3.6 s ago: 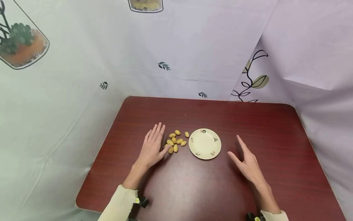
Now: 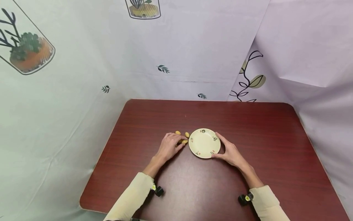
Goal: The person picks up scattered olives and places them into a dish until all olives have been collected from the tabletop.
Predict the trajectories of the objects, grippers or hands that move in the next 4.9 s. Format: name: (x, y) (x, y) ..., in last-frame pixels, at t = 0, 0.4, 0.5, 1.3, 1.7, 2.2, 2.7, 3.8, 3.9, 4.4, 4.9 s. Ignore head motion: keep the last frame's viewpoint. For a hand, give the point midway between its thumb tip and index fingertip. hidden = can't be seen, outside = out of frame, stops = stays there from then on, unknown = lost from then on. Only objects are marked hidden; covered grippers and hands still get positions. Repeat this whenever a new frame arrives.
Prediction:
yellow olive: (185, 142) (186, 139) (186, 139) (190, 136) (196, 135) (200, 136) (206, 138) (213, 141) stops
left hand: (184, 143) (184, 140) (185, 140) (189, 137) (194, 136) (198, 136) (205, 138) (212, 142) stops

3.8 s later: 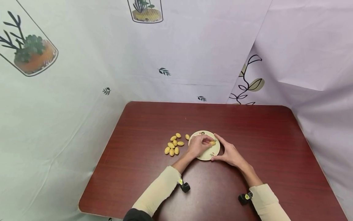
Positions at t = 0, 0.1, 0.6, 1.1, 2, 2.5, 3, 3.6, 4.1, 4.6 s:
left hand: (212, 144) (212, 144) (212, 144) (212, 144) (208, 140) (197, 136) (185, 135) (172, 137) (170, 143) (171, 145)

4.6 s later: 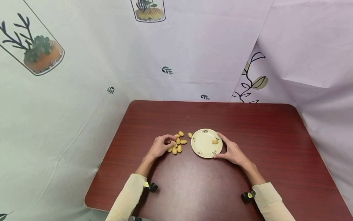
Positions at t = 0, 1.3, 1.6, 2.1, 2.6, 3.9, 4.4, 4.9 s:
yellow olive: (173, 143) (172, 141) (172, 138) (178, 134) (187, 135) (206, 141) (210, 143) (212, 146)
left hand: (173, 143) (172, 141) (171, 138) (177, 135) (187, 136) (207, 142) (211, 144) (211, 146)

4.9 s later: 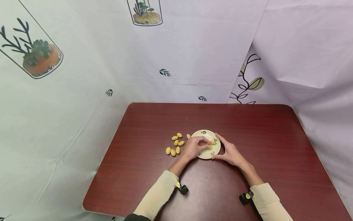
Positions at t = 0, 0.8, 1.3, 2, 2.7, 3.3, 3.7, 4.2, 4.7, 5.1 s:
left hand: (209, 147) (209, 148) (209, 148) (210, 149) (211, 148) (211, 148) (210, 147) (208, 146) (207, 145) (201, 143)

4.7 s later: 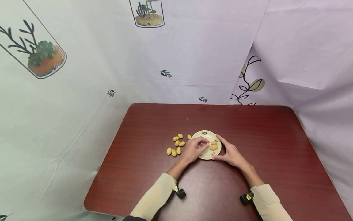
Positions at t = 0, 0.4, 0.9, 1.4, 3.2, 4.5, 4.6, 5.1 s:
yellow olive: (175, 138) (175, 138) (175, 138) hidden (176, 138) (189, 131) (190, 131) (198, 131)
left hand: (207, 146) (202, 144) (192, 140) (178, 134) (174, 139) (187, 132) (189, 132) (198, 132)

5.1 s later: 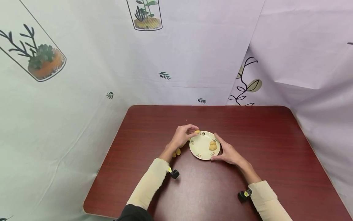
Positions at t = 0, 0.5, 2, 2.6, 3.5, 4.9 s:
yellow olive: (197, 132) (205, 135) (212, 139) stops
left hand: (196, 133) (204, 136) (211, 138) (210, 138) (198, 132) (172, 138)

